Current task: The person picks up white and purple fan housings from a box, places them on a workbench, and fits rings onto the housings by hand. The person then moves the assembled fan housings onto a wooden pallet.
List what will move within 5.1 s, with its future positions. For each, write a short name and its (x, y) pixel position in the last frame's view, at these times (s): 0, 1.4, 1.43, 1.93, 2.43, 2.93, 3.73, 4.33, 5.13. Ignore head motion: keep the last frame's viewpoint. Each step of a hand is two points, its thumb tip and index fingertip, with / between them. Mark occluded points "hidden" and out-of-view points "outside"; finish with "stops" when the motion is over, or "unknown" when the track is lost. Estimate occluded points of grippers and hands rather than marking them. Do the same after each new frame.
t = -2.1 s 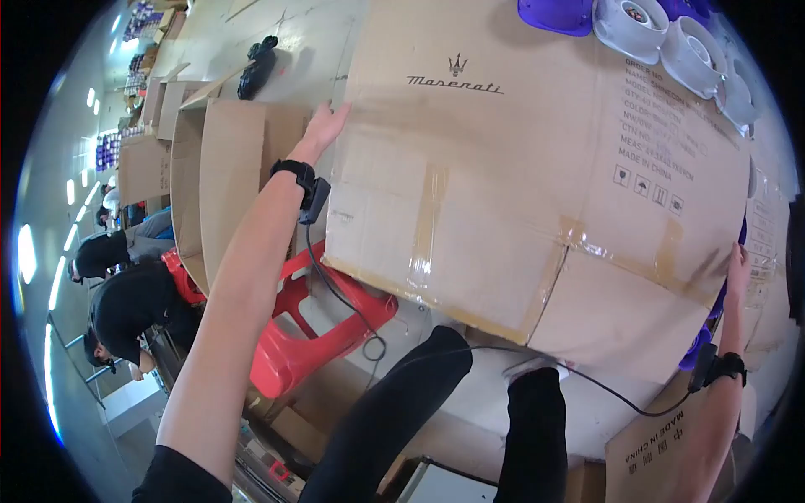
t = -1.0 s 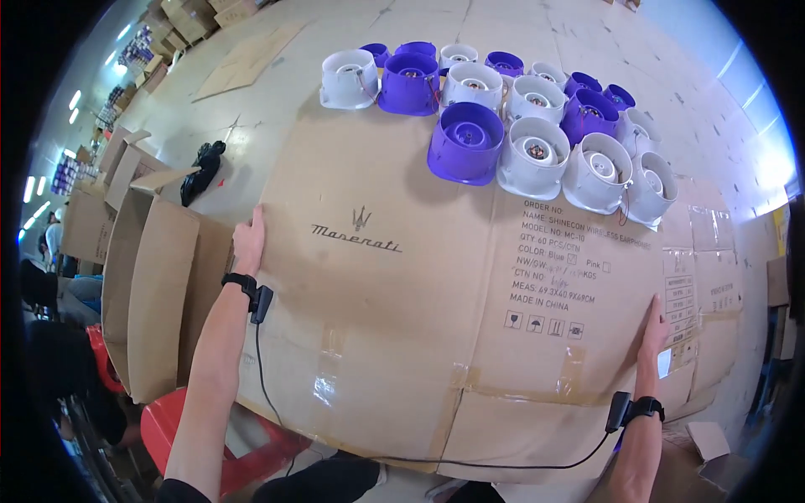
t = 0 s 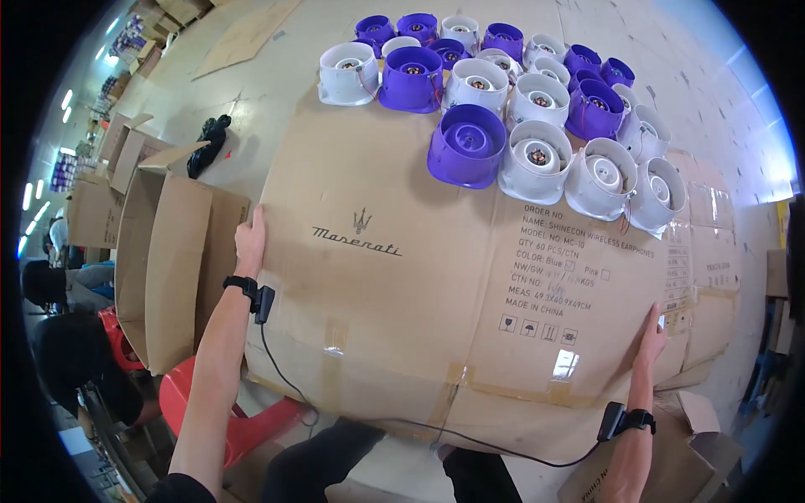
Maserati cardboard sheet: (447, 270) (448, 288) (453, 288) (452, 273) stops
purple fan housing: (467, 147) (467, 147) (467, 147) (461, 152) (424, 201) (344, 350) (361, 430) (354, 442) (282, 500)
purple ring with wire: (472, 131) (472, 131) (472, 131) (460, 139) (409, 193) (319, 349) (337, 442) (341, 470) outside
white fan housing: (535, 162) (535, 162) (535, 162) (535, 162) (535, 162) (535, 162) (544, 169) (578, 210) (561, 315)
white ring with wire: (540, 147) (540, 147) (540, 147) (540, 147) (540, 147) (540, 147) (550, 156) (587, 203) (573, 322)
white ring with wire: (608, 166) (608, 166) (608, 166) (606, 180) (622, 251) (605, 262) (610, 162) stops
left hand: (260, 206)/(261, 226) (288, 221)/(275, 216) (296, 222)/(281, 209) (443, 167)/(430, 167) (390, 217)/(398, 212) (312, 374)/(315, 356) (332, 447)/(331, 423) (322, 478)/(319, 458) outside
right hand: (655, 305)/(648, 319) (649, 315)/(645, 323) (653, 315)/(651, 321) (608, 205)/(604, 221) (624, 283)/(617, 265) (609, 285)/(589, 299) (550, 183)/(549, 203) (604, 235)/(598, 231) (615, 425)/(608, 398)

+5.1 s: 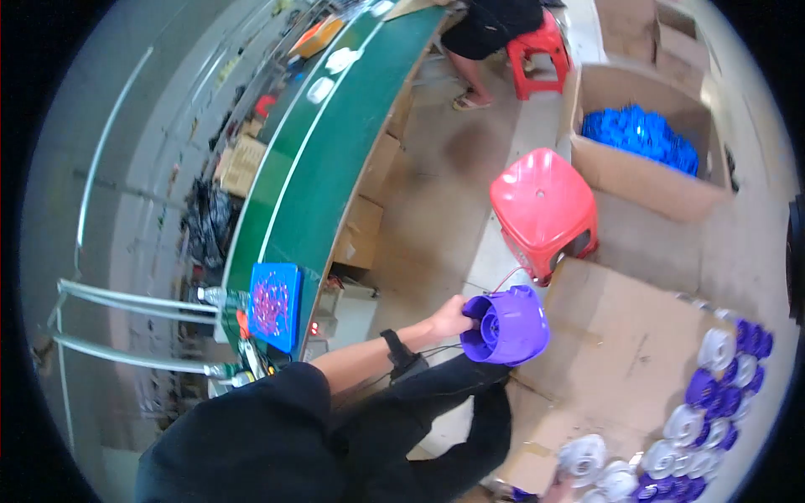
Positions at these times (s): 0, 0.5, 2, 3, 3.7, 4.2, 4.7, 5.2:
purple fan housing: (507, 326) (397, 196) (294, 208) (294, 208) (294, 208) (295, 205) (327, 233) (309, 187)
purple ring with wire: (485, 328) (381, 216) (290, 207) (290, 207) (290, 207) (291, 203) (324, 235) (300, 184)
white fan housing: (582, 459) (557, 346) (315, 154) (336, 148) (336, 148) (315, 139) (298, 118) (277, 105)
white ring with wire: (582, 465) (518, 362) (248, 140) (255, 143) (240, 143) stops
left hand: (479, 325)/(488, 316) (338, 216)/(341, 188) (267, 155)/(278, 154) (290, 168)/(293, 170) (306, 186)/(308, 184) (292, 196)/(295, 192) (309, 242)/(302, 256) (295, 196)/(293, 201)
right hand: (524, 482)/(531, 477) (563, 369)/(575, 357) (298, 144)/(308, 148) (314, 144)/(301, 149) (315, 145)/(327, 154) (355, 139)/(349, 147) (332, 115)/(338, 119) (314, 158)/(324, 167)

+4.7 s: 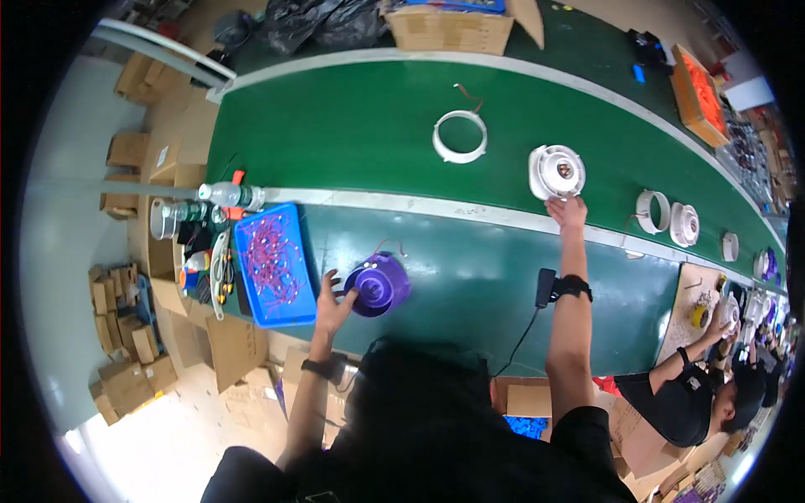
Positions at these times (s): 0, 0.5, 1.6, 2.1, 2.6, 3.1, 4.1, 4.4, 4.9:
purple fan housing: (376, 285) (410, 297) (398, 311) (402, 313) (386, 316) (398, 298) (407, 266) (410, 162) (432, 149)
purple ring with wire: (371, 290) (410, 289) (395, 308) (400, 315) (417, 322) (426, 307) (336, 161) stops
white fan housing: (556, 172) (570, 203) stops
left hand: (354, 290)/(338, 272) (393, 286)/(390, 267) (379, 269)/(396, 274) (391, 269)/(402, 276) (408, 297)/(411, 273) (407, 275)/(416, 281) (395, 269)/(396, 252) (409, 175)/(402, 169) (350, 322)/(355, 317)
right hand: (567, 191)/(562, 192) (454, 294)/(453, 276) (402, 309)/(427, 265) (419, 300)/(421, 274) (435, 289)/(435, 282) (457, 276)/(458, 265) (476, 249)/(471, 246) (514, 312)/(509, 309) (463, 266)/(460, 269)

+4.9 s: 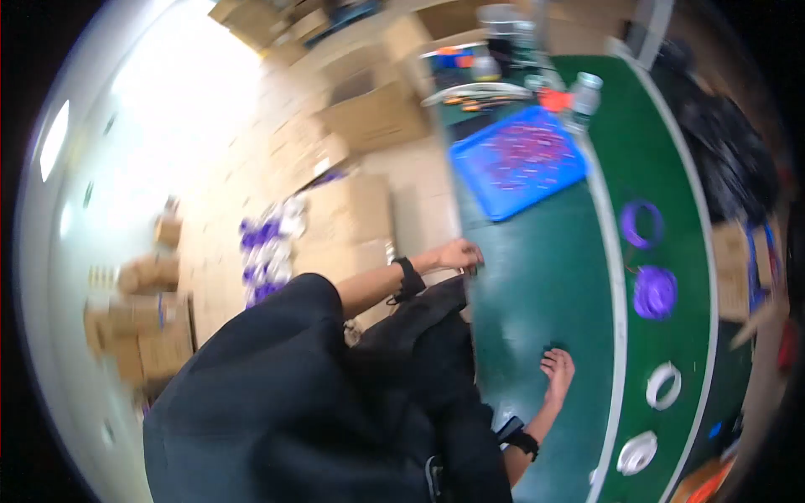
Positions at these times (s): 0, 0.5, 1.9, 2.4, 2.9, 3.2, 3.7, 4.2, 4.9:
white ring with wire: hidden (281, 229) (281, 229) (281, 232) (283, 227) (294, 230) (298, 234) (343, 237) (375, 241)
white fan housing: hidden (285, 230) (285, 230) (284, 232) (282, 229) (289, 233) (295, 235) (342, 241) (372, 252)
white fan housing: hidden (282, 211) (282, 211) (282, 211) (282, 211) (284, 212) (287, 212) (304, 196) (303, 249)
left hand: (471, 261)/(475, 264) (364, 276)/(366, 281) (309, 240)/(308, 244) (285, 230)/(282, 233) (288, 232)/(283, 240) (293, 237)/(293, 244) (301, 242)/(303, 244) (350, 244)/(350, 251) (393, 231)/(397, 239)
right hand: (556, 351)/(549, 348) (494, 262)/(491, 263) (350, 150)/(353, 155) (336, 195)/(343, 199) (282, 200)/(295, 194) (287, 204)/(293, 202) (291, 202)/(295, 203) (313, 183)/(316, 184) (299, 244)/(304, 263)

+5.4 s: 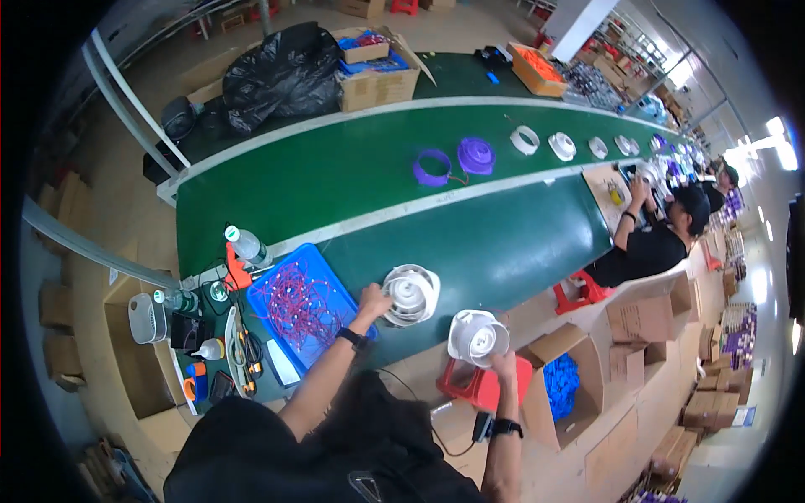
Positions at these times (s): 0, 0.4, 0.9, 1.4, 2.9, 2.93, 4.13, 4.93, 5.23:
white ring with wire: (406, 296) (355, 286) (361, 277) (394, 265) (394, 265) (394, 265) (394, 265) hidden hidden
white fan housing: (410, 294) (355, 288) (357, 279) (372, 267) stops
white fan housing: (478, 338) (430, 281) (437, 273) (432, 266) stops
white fan housing: (490, 496) (490, 496) (490, 496) (490, 496) (491, 497) (492, 495) (520, 289) (435, 194) (464, 233)
purple fan housing: outside outside outside outside outside outside (471, 411) (495, 261) (496, 269)
purple ring with wire: outside outside outside outside outside outside (476, 421) (478, 255) (499, 272)
left hand: (387, 296)/(381, 294) (352, 290)/(341, 293) (338, 282)/(330, 296) (421, 304)/(421, 307) (493, 491)/(495, 495) (493, 494)/(494, 498) (507, 312)/(504, 297) (434, 199)/(428, 193) (492, 206)/(488, 200)
right hand: (490, 353)/(490, 347) (455, 285)/(459, 291) (442, 278)/(443, 282) (492, 428)/(491, 426) outside outside (457, 428)/(459, 433) (460, 249)/(461, 247) (489, 351)/(488, 349)

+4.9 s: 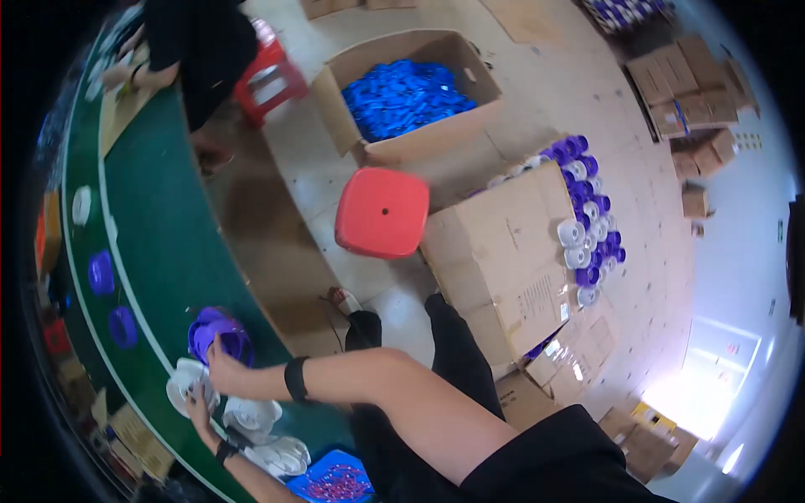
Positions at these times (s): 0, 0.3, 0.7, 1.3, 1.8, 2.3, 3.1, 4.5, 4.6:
white fan housing: (192, 386) (209, 379) stops
purple fan housing: (219, 338) (227, 331) (227, 331) (227, 331) (227, 331) (227, 331) (227, 331) (249, 388) (248, 391)
purple ring with wire: (224, 346) (228, 332) (228, 332) (228, 332) (228, 332) (228, 332) (228, 332) (245, 394) (244, 397)
white fan housing: (571, 234) (571, 234) (571, 234) (580, 234) (456, 240) (143, 272) (205, 362) (195, 376) (195, 376)
white fan housing: (576, 257) (576, 257) (576, 257) (588, 260) (490, 313) (248, 234) (231, 325) (221, 328) (218, 330)
left hand: (197, 386)/(196, 382) (168, 370)/(166, 367) (525, 238)/(526, 228) (576, 242)/(576, 242) (462, 263)/(455, 260) (158, 279)/(147, 281) (226, 379)/(217, 378) (233, 392)/(224, 389) (229, 387)/(221, 384)
right hand: (225, 383)/(223, 373) (325, 358)/(323, 352) (572, 273)/(577, 271) (582, 263)/(583, 264) (489, 329)/(490, 319) (272, 260)/(270, 255) (253, 339)/(257, 337) (236, 337)/(226, 328) (233, 334)/(224, 324)

